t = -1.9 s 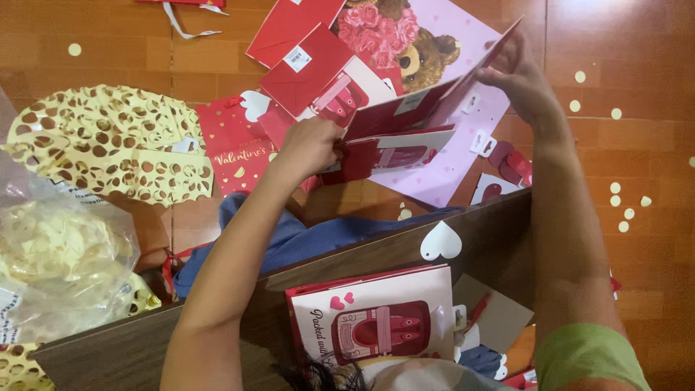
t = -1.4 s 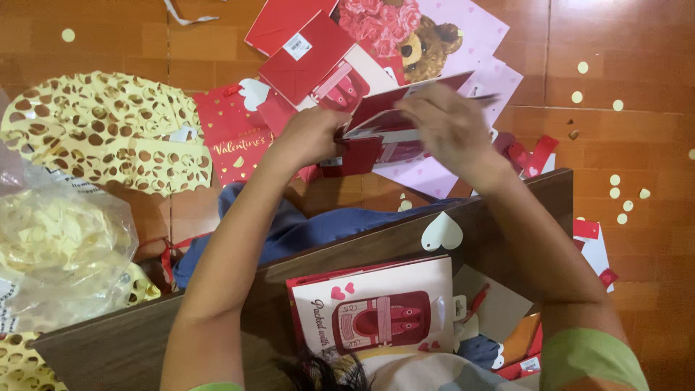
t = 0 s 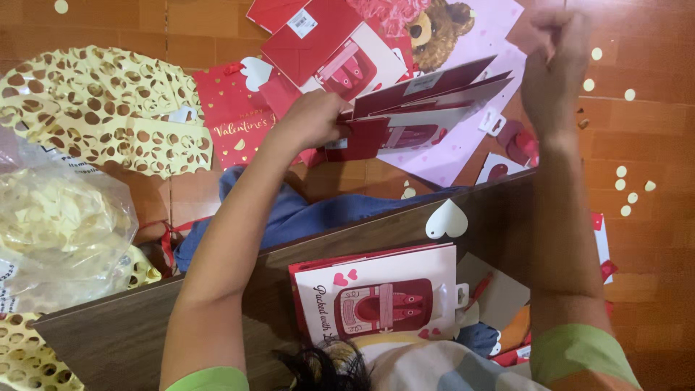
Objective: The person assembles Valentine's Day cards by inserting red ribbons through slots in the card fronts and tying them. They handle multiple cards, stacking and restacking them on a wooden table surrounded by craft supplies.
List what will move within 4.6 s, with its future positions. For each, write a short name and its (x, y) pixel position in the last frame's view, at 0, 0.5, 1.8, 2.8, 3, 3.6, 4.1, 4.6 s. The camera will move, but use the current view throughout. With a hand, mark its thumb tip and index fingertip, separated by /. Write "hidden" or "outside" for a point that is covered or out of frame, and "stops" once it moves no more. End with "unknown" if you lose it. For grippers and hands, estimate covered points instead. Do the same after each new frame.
bundle of red and white gift bags: (407, 114) (397, 118) (372, 146) (365, 156) (361, 160) (385, 158) (401, 166) (380, 145)
small pile of red truck-print gift bags: (331, 52) (331, 52) (331, 67) (317, 100) (317, 101) (364, 107) (358, 110) (382, 132)
left hand: (344, 136)/(348, 125) (346, 139)/(348, 121) (355, 81)/(371, 44) (338, 94)/(327, 42) (338, 91)/(321, 62) (360, 97)/(361, 88) (346, 106)/(349, 94) (369, 126)/(366, 115)
right hand: (534, 56)/(533, 29) (462, 88)/(470, 76) (382, 147)/(380, 140) (376, 158)/(382, 155) (376, 160)/(380, 155) (393, 164)/(393, 157) (402, 168)/(402, 160) (380, 154)/(375, 103)

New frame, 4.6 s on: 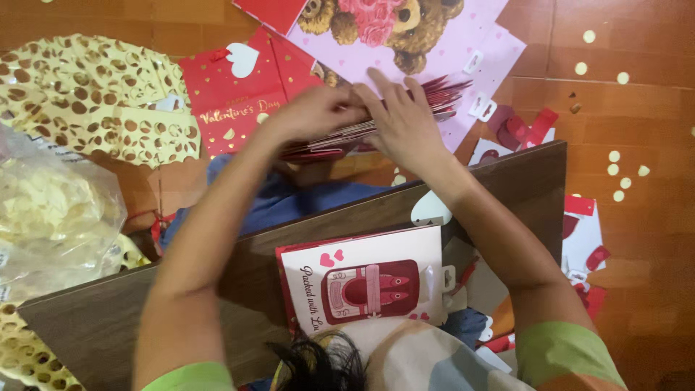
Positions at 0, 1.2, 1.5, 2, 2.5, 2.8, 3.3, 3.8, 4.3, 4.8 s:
bundle of red and white gift bags: (369, 130) (408, 110) (401, 109) (416, 108) (392, 296) (378, 285) (376, 301) (370, 325) (394, 367) (386, 359)
stack of 'Packed with Love' gift bags: (363, 282) (363, 282) (363, 282) (363, 282) hidden hidden hidden (373, 311) (395, 348) hidden
left hand: (358, 110)/(354, 99) (359, 140)/(357, 83) (366, 136)/(358, 83) (346, 113)/(335, 98) (373, 295)/(368, 238) (374, 267)/(355, 227) (351, 291)/(290, 263) (317, 318)/(265, 273) outside/(216, 349) outside/(264, 340)
right hand: (369, 140)/(363, 86) (531, 48)/(513, 32) (486, 57)/(473, 46) (438, 158)/(497, 68) (468, 253)/(511, 197) (438, 241)/(455, 205) (459, 256)/(452, 227) (431, 298)/(435, 252) (474, 374)/(523, 285) (406, 363)/(467, 310)

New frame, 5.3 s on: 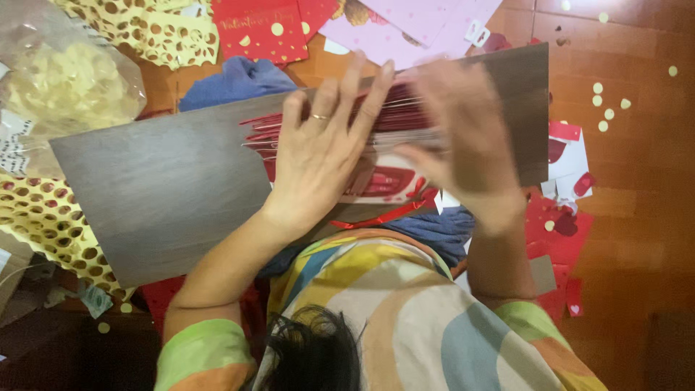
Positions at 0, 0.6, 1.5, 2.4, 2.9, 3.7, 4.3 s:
bundle of red and white gift bags: (358, 136) (361, 116) (350, 121) (331, 140) (325, 130) (323, 123) (319, 129)
left hand: (356, 130)/(375, 59) (369, 135)/(366, 97) (375, 149)/(377, 85) (363, 119)/(360, 64) (405, 138)/(384, 119) (395, 130)/(383, 112) (412, 144)/(393, 100)
right hand: (400, 153)/(417, 80) (540, 120)/(485, 60) (526, 111)/(473, 51) (410, 110)/(428, 56) (413, 78)/(406, 68) (416, 168)/(416, 166) (431, 142)/(429, 138)

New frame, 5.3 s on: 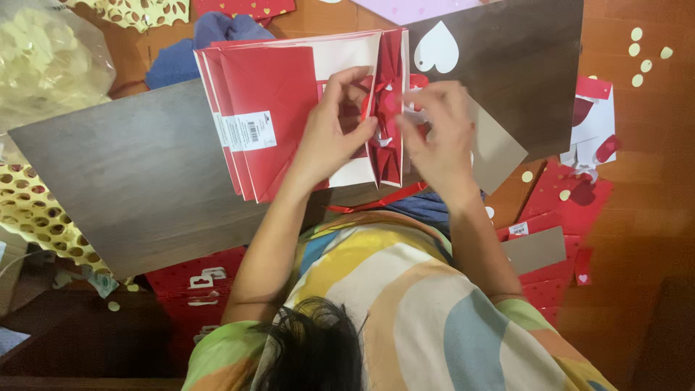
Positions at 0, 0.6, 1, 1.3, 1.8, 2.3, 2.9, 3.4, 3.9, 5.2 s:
left hand: (375, 121)/(366, 68) (377, 110)/(355, 57) (366, 107)/(343, 54) (376, 111)/(349, 50) (355, 124)/(328, 57) (305, 122)/(266, 53) (372, 126)/(349, 59) (396, 129)/(361, 62) (384, 143)/(362, 65) (403, 150)/(373, 75)
right hand: (403, 119)/(406, 99) (401, 133)/(407, 109) (398, 126)/(401, 120) (380, 141)/(383, 134) (377, 138)/(379, 130) (405, 114)/(400, 96) (430, 113)/(439, 90) (413, 152)/(421, 122) (405, 123)/(411, 81) (406, 160)/(424, 117)

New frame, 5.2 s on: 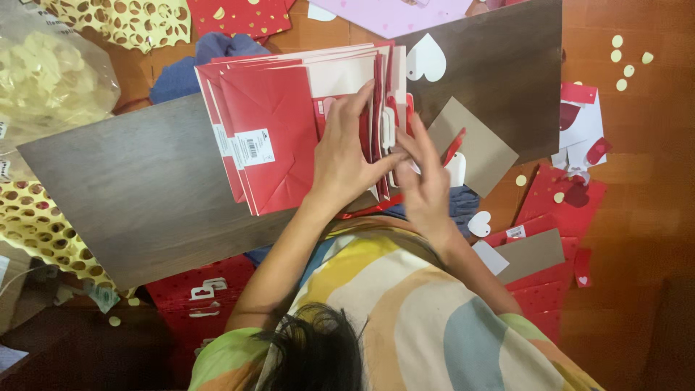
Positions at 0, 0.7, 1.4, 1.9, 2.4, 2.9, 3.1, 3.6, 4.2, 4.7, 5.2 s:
left hand: (397, 154)/(366, 82) (394, 153)/(364, 73) (364, 158)/(330, 80) (367, 146)/(319, 77) (422, 184)/(379, 105) (389, 178)/(374, 124) (395, 183)/(374, 124) (391, 135)/(381, 124) (375, 130)/(369, 127) (392, 143)/(371, 107) (373, 134)/(349, 86)
right hand: (401, 164)/(417, 122) (410, 148)/(407, 117) (381, 124)/(378, 120) (389, 141)/(382, 135) (454, 143)/(449, 138) (415, 134)/(414, 128) (405, 136)/(406, 132) (408, 134)/(410, 118) (396, 149)/(395, 139) (396, 154)/(397, 136) (387, 172)/(378, 160)

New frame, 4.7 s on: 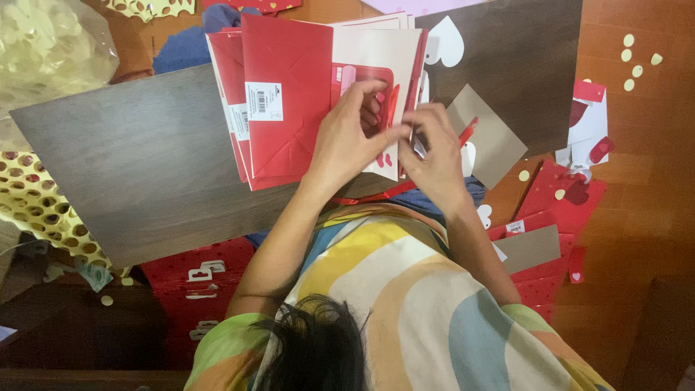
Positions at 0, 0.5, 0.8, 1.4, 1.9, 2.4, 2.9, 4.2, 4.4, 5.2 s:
left hand: (399, 128)/(379, 89) (379, 117)/(357, 65) (363, 110)/(340, 56) (368, 105)/(370, 76) (367, 112)/(366, 70) (366, 113)/(362, 65) (378, 119)/(370, 63) (370, 122)/(367, 62) (387, 130)/(367, 63) (386, 122)/(367, 57)
right hand: (402, 139)/(404, 121) (392, 158)/(384, 144) (409, 135)/(405, 124) (404, 134)/(399, 121) (386, 132)/(384, 118) (384, 141)/(388, 133) (401, 133)/(413, 101) (410, 132)/(421, 91) (401, 137)/(405, 105) (396, 142)/(390, 128)

